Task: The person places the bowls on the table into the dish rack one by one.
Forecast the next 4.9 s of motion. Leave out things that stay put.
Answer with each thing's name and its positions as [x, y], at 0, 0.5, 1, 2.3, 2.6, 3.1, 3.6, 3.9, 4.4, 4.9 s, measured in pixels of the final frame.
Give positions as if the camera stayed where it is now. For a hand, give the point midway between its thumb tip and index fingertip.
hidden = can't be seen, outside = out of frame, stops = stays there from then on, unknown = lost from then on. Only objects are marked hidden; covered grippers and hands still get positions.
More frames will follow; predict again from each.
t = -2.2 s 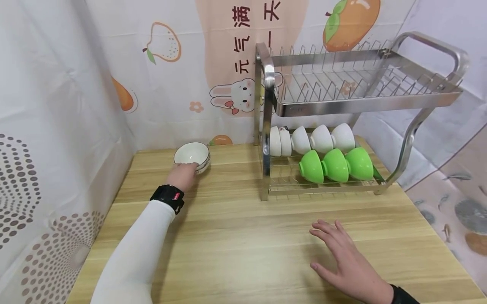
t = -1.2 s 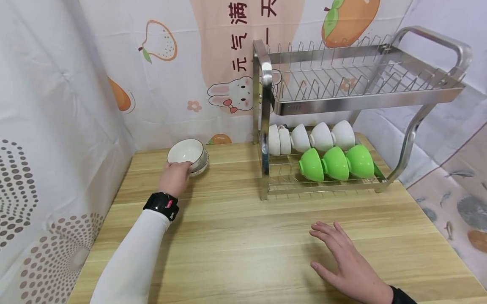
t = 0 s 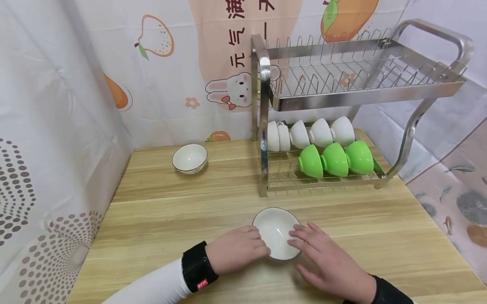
white floral bowl: [276, 233] [287, 241] [289, 230] [288, 160] stops
left hand: [267, 256] [276, 264] [283, 246] [283, 244] [282, 244] [281, 244] [273, 236] [267, 232] [260, 229] [220, 183]
right hand: [297, 256] [301, 272] [304, 259] [297, 166] [296, 167] [297, 168] [311, 190] [311, 215] [311, 235] [312, 243]

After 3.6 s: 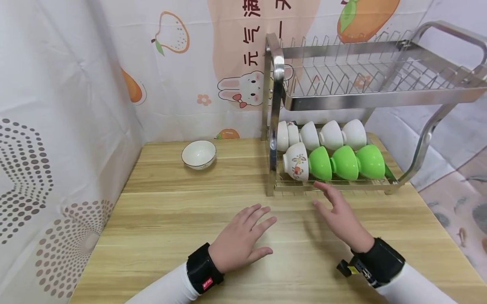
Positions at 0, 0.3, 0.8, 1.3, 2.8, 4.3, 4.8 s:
white floral bowl: [199, 155] [199, 155] [199, 155] [199, 155] [223, 178] [296, 229] [314, 185]
left hand: [279, 236] [273, 231] [266, 228] [228, 181] [226, 198] [290, 251] [288, 234]
right hand: [319, 192] [318, 217] [318, 237] [319, 246] [318, 247] [309, 259] [329, 198]

